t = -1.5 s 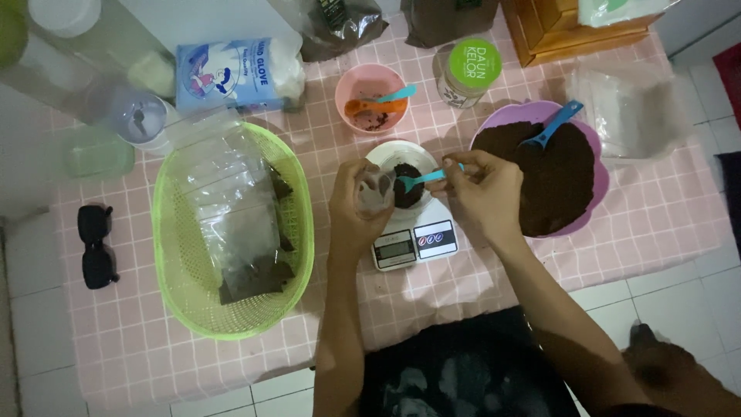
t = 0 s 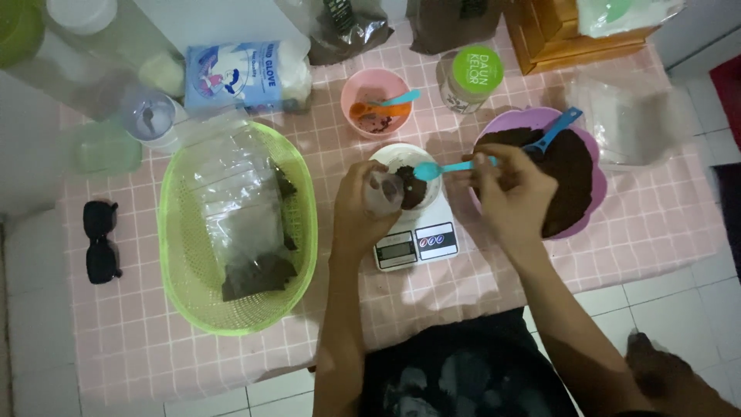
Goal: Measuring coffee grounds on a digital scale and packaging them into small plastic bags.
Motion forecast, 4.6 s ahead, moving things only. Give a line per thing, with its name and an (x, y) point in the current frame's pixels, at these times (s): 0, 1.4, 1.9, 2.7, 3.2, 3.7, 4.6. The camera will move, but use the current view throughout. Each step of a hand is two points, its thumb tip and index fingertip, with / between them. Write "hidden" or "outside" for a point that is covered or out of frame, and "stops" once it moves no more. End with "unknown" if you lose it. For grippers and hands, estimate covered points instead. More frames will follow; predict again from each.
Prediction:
teal plastic spoon: (455, 167) (424, 191) (419, 198) (432, 179) (427, 181) (423, 185) (430, 197)
left hand: (397, 206)/(383, 165) (410, 208)/(392, 176) (408, 211)/(392, 180) (407, 209)/(394, 177) (410, 206)/(394, 179) (406, 202)/(389, 174) (407, 200)/(385, 169)
right hand: (481, 157)/(480, 149) (444, 197)/(437, 197) (432, 212)/(423, 208) (442, 196)/(437, 192) (438, 204)/(435, 203) (435, 209)/(432, 209) (440, 200)/(437, 195)

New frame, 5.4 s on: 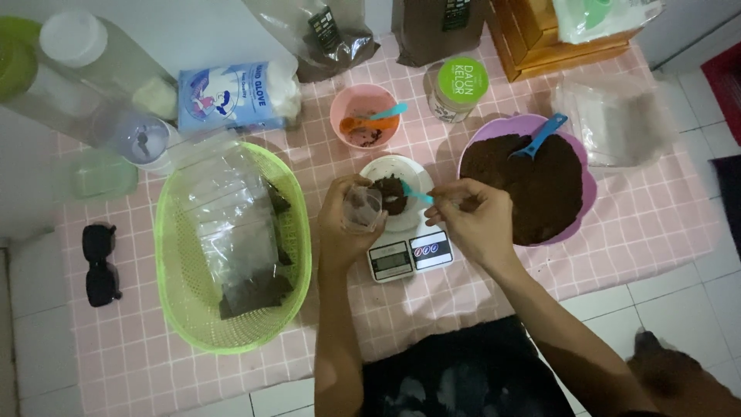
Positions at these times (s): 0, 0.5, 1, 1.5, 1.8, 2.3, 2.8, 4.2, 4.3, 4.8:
teal plastic spoon: (425, 198) (428, 194) (389, 211) (380, 219) (376, 223) (374, 217) (425, 188) (425, 203) (422, 206) (431, 195)
right hand: (433, 205)/(427, 195) (440, 199)/(434, 187) (397, 209)/(392, 197) (367, 212)/(372, 205) (358, 222)/(361, 216) (374, 229)/(376, 219) (440, 178)/(451, 177) (431, 207)/(436, 198) (423, 207)/(429, 200) (437, 195)/(447, 191)

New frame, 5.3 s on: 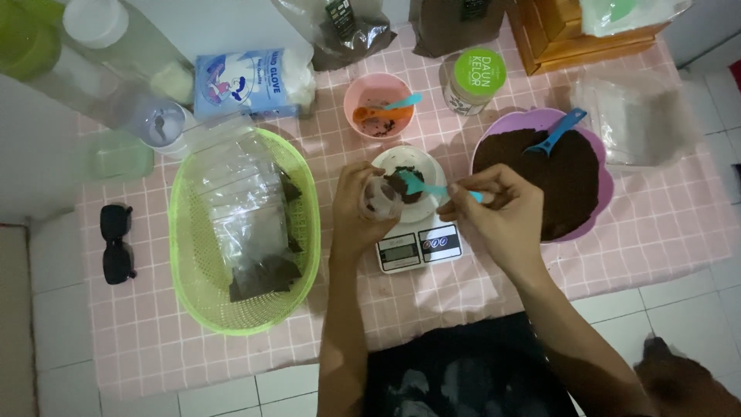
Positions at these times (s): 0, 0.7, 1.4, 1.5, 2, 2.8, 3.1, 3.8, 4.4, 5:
teal plastic spoon: (440, 190) (442, 177) (418, 188) (417, 199) (423, 184) (419, 193) (411, 200) (428, 189) (425, 193) (422, 196)
right hand: (451, 190)/(462, 184) (458, 177)/(462, 171) (438, 197)/(427, 198) (438, 206)/(428, 207) (444, 194)/(432, 196) (440, 207)/(429, 207) (436, 217)/(426, 213) (439, 213)/(433, 211) (435, 213)/(431, 206) (429, 216)/(426, 210)

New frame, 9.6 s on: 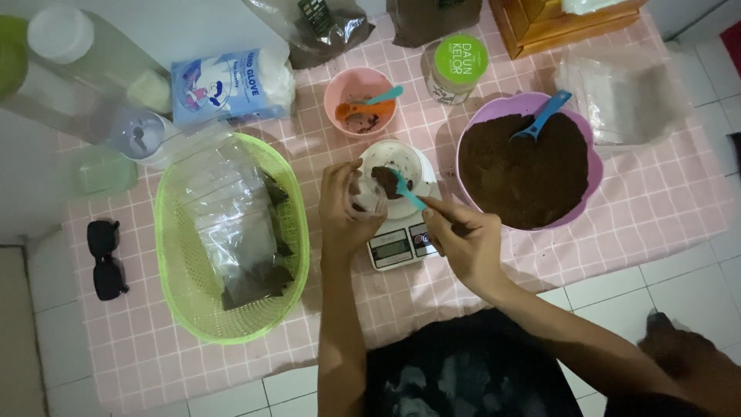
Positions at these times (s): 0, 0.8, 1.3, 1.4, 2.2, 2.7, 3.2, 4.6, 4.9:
teal plastic spoon: (413, 199) (386, 194) (413, 167) (410, 176) (412, 165) (406, 170) (403, 187) (406, 179) (410, 176)
right hand: (426, 213)/(420, 198) (404, 198)/(400, 198) (422, 172)/(420, 165) (421, 177)/(417, 173) (423, 174)/(418, 168) (427, 178)/(418, 180) (423, 191)/(419, 197) (423, 195)/(410, 188) (418, 188)/(414, 187)

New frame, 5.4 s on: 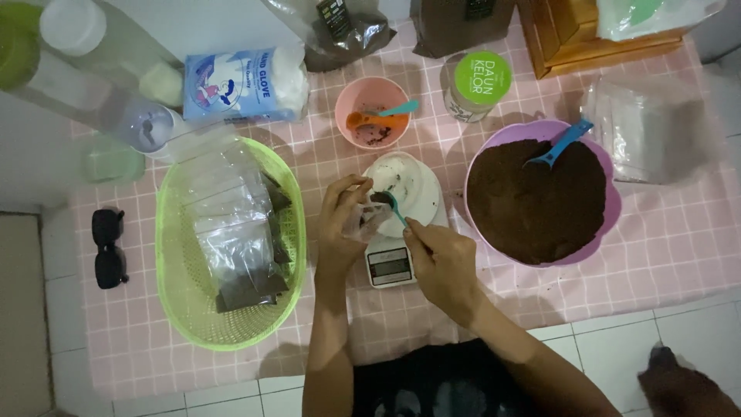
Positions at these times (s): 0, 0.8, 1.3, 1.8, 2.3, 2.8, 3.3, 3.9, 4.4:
teal plastic spoon: (401, 217) (393, 208) (402, 204) (410, 204) (403, 216) (384, 230) (361, 229) (424, 195) (386, 199)
small clear plastic bag: (367, 220) (357, 216) (353, 208) (351, 208) (353, 207) (354, 212) (358, 215) (347, 208) (354, 210)
left hand: (389, 209)/(370, 180) (380, 213)/(362, 172) (379, 208)/(353, 170) (377, 209)/(350, 177) (377, 210)/(351, 180) (374, 226)/(353, 182) (389, 223)/(361, 188) (369, 203)/(347, 180) (375, 206)/(355, 174)
right hand: (409, 229)/(402, 221) (398, 220)/(398, 205) (408, 217)/(406, 204) (419, 219)/(417, 205) (415, 234)/(412, 217) (398, 246)/(394, 231) (373, 240)/(363, 235) (444, 192)/(426, 200) (400, 209)/(392, 203)

